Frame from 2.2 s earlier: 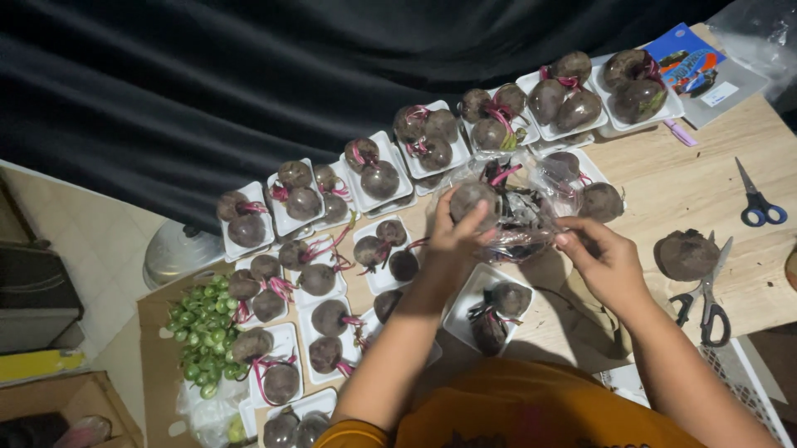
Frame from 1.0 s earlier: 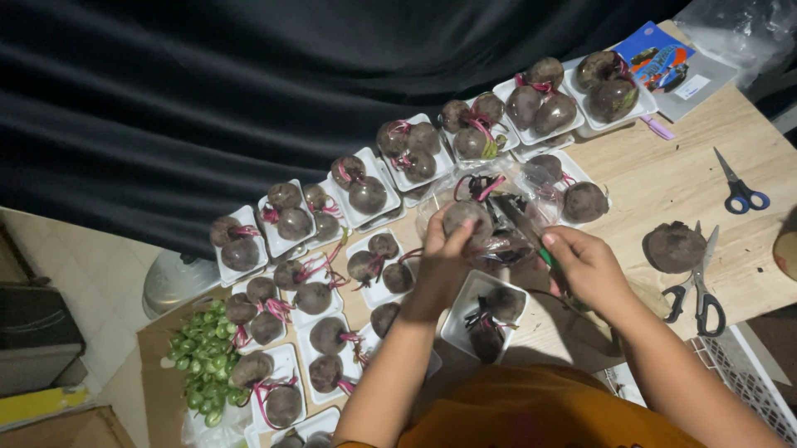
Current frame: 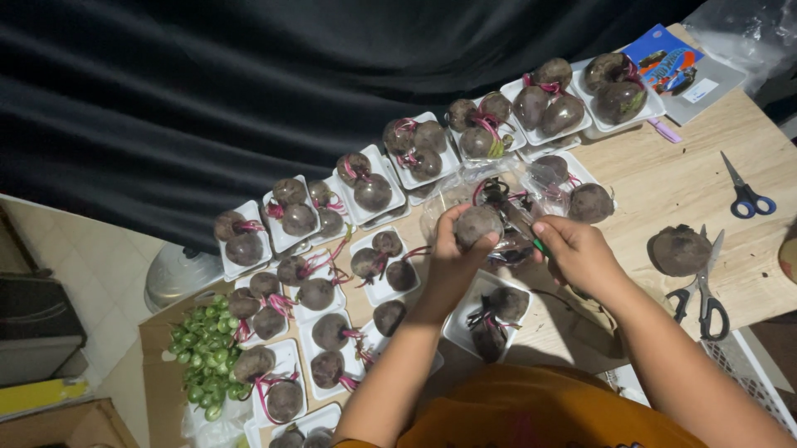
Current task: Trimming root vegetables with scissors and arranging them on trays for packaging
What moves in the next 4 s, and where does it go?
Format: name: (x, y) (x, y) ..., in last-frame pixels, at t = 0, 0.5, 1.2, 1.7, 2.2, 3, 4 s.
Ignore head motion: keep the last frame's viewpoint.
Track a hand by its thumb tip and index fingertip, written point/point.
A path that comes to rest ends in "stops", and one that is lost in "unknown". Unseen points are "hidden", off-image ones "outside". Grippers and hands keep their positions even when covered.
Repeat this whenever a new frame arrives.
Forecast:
beetroot with pink stems: (478, 227) (479, 226) (465, 212) (458, 225) (459, 215) (457, 220) (463, 226)
green utility knife: (538, 244) (540, 251) hidden hidden hidden (535, 227) (540, 255)
left hand: (497, 237)/(466, 206) (503, 241)/(472, 208) (488, 228)/(455, 194) (469, 229)/(443, 205) (482, 236)/(440, 211) (462, 219)/(445, 202) (487, 241)/(454, 202)
right hand: (539, 228)/(524, 235) (537, 229)/(523, 236) (502, 266)/(480, 230) (350, 217)/(351, 191) (464, 292)/(453, 284) (547, 222)/(537, 226) (531, 229)/(519, 236)

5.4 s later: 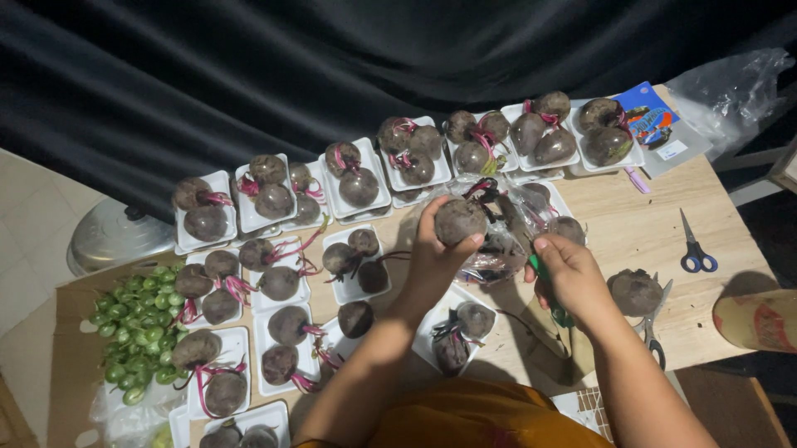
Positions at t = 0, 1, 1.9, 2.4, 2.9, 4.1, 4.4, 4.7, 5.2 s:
beetroot with pink stems: (460, 221) (468, 225) (468, 210) (460, 216) (452, 222) (464, 241) (469, 248) (470, 250) (439, 238)
green utility knife: (537, 264) (534, 268) (548, 256) (550, 254) (535, 250) (535, 263) (538, 256) (541, 248) (546, 236)
left hand: (487, 234)/(450, 195) (487, 252)/(461, 200) (469, 232)/(467, 189) (484, 244)/(452, 193) (487, 247)/(444, 201) (460, 241)/(463, 238) (471, 251)/(463, 226) (478, 260)/(459, 226) (447, 243)/(431, 227)
right hand: (542, 242)/(525, 249) (527, 241)/(516, 249) (535, 260)/(550, 246) (536, 262)/(543, 239) (533, 259)/(532, 246) (523, 266)/(519, 244) (512, 268)/(509, 228) (515, 261)/(498, 229) (546, 248)/(541, 212)

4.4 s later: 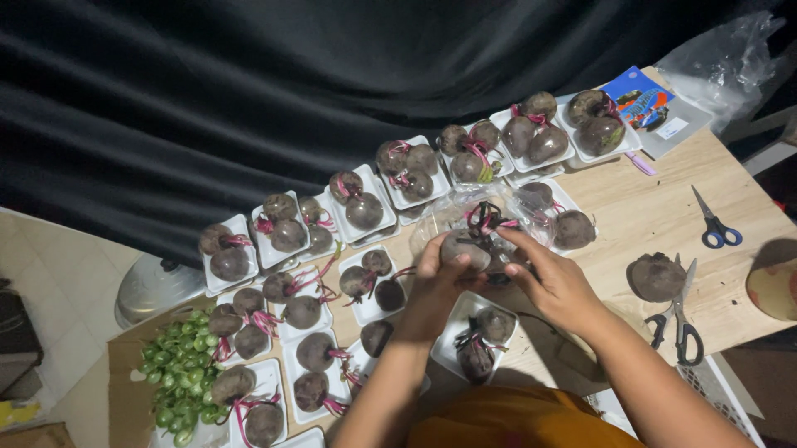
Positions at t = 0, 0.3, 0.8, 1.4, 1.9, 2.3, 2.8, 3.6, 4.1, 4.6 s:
beetroot with pink stems: (464, 253) (466, 254) (436, 247) (447, 252) (444, 265) (440, 265) (439, 265) (444, 270) (430, 276) (447, 275)
green utility knife: (531, 250) (533, 243) (536, 230) (532, 241) (528, 245) (547, 303) (549, 307) (553, 313) (545, 296) (531, 314)
left hand: (466, 255)/(457, 232) (474, 263)/(453, 233) (442, 251)/(429, 238) (455, 255)/(442, 241) (442, 265)/(441, 244) (451, 286)/(429, 239) (452, 286)/(424, 241) (470, 289)/(437, 250) (417, 274)/(427, 240) (418, 276)/(440, 248)
right hand: (505, 265)/(496, 228) (506, 258)/(486, 230) (536, 242)/(527, 208) (524, 254)/(520, 226) (530, 246)/(519, 229) (529, 265)/(503, 242) (525, 269)/(498, 241) (524, 264)/(505, 234) (518, 249)/(505, 230) (498, 279)/(474, 248)

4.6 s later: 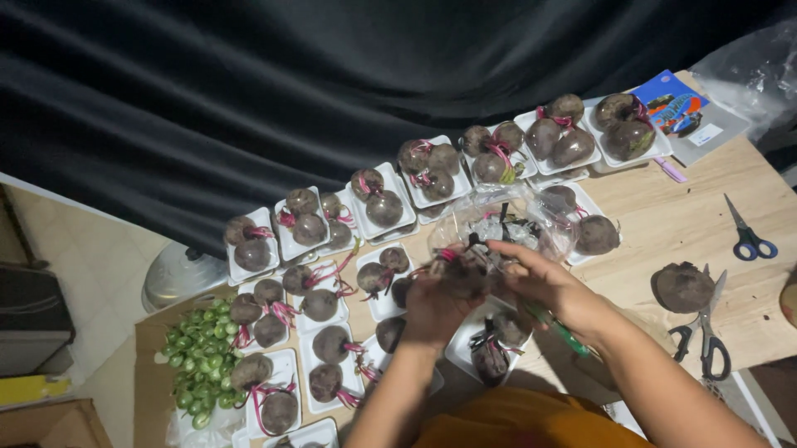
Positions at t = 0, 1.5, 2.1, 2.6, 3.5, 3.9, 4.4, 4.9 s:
beetroot with pink stems: (463, 274) (468, 267) (460, 261) (445, 268) (450, 284) (448, 276) (460, 271) (456, 282)
green utility knife: (548, 317) (548, 287) (529, 293) (550, 305) (601, 344) stops
large black-handled scissors: (704, 322) (704, 322) (704, 322) (704, 322) (702, 322) (709, 338) (679, 274) (553, 293)
left hand: (435, 274)/(458, 247) (464, 268)/(450, 241) (478, 269)/(443, 241) (476, 278)/(430, 251) (434, 281)/(445, 269) (449, 283)/(452, 263) (434, 259)/(467, 263) (440, 271)/(454, 264)
right hand: (515, 280)/(492, 248) (526, 248)/(519, 233) (531, 263)/(512, 235) (555, 261)/(545, 236) (673, 343)/(711, 341) (691, 374)/(689, 359) (656, 303)/(678, 268) (574, 329)/(557, 286)

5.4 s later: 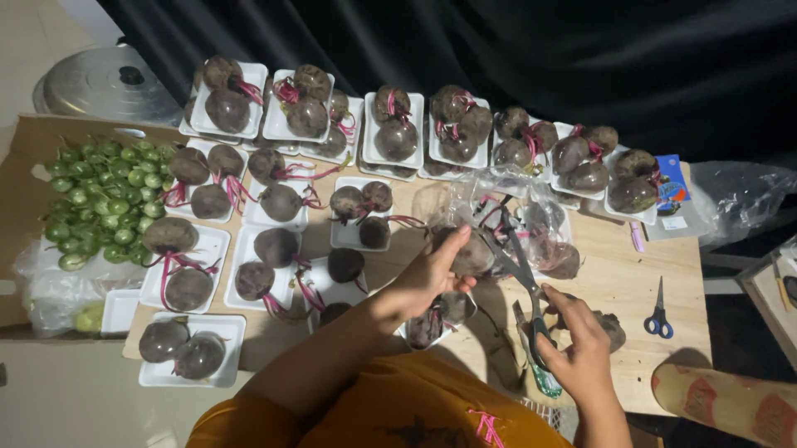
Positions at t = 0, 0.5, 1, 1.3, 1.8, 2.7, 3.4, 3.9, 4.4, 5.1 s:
beetroot with pink stems: (466, 253) (484, 236) (477, 230) (474, 234) (473, 236) (467, 236) (466, 245) (472, 243) (471, 239) (480, 233)
large black-handled scissors: (534, 294) (544, 275) (561, 293) (555, 301) (550, 302) (563, 303) (560, 307) (548, 315) (538, 312) (538, 308)
left hand: (463, 229)/(471, 234) (493, 216)/(483, 226) (473, 223)/(480, 212) (468, 225)/(479, 212) (465, 230)/(475, 214) (456, 227)/(470, 218) (461, 234)/(474, 225) (466, 248)/(474, 215) (470, 255)/(471, 212) (481, 234)/(488, 213)
right hand: (538, 330)/(545, 290) (549, 304)/(552, 273) (545, 334)/(558, 295) (550, 342)/(561, 299) (558, 342)/(555, 301) (567, 340)/(574, 297) (571, 348)/(572, 304) (542, 354)/(548, 312) (535, 358)/(537, 320) (532, 339)/(530, 311)

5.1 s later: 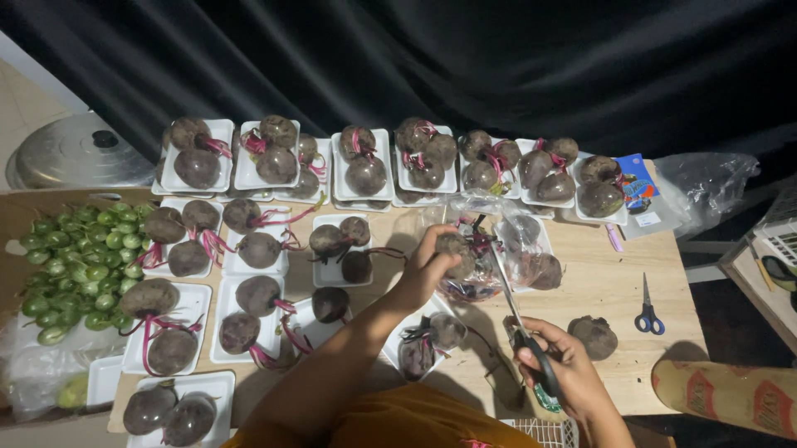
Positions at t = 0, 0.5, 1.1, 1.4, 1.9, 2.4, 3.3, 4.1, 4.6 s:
beetroot with pink stems: (452, 256) (448, 253) (440, 255) (435, 258) (429, 273) (460, 289) (513, 281) (493, 272) (514, 295)
green utility knife: (533, 373) (533, 373) (533, 373) (533, 373) (538, 344) (484, 347) hidden hidden hidden
large black-handled scissors: (518, 324) (590, 316) (564, 356) (560, 348) (565, 358) stops
tan cloth: (528, 367) (528, 367) (528, 367) (528, 367) (528, 367) (525, 368) (602, 369) (559, 360) (596, 378)
left hand: (453, 258)/(458, 236) (469, 278)/(440, 223) (457, 281)/(432, 234) (454, 284)/(425, 236) (423, 266)/(424, 260) (470, 306)/(458, 268) (536, 319)/(509, 252) (511, 306)/(484, 241) (528, 339)/(517, 270)
right hand: (519, 355)/(514, 326) (566, 345)/(587, 322) (567, 393)/(575, 370) (569, 384)/(568, 355) (530, 373)/(542, 356) (536, 375)/(553, 364) (546, 298)/(556, 264) (527, 274)/(523, 245) (564, 282)/(554, 272)

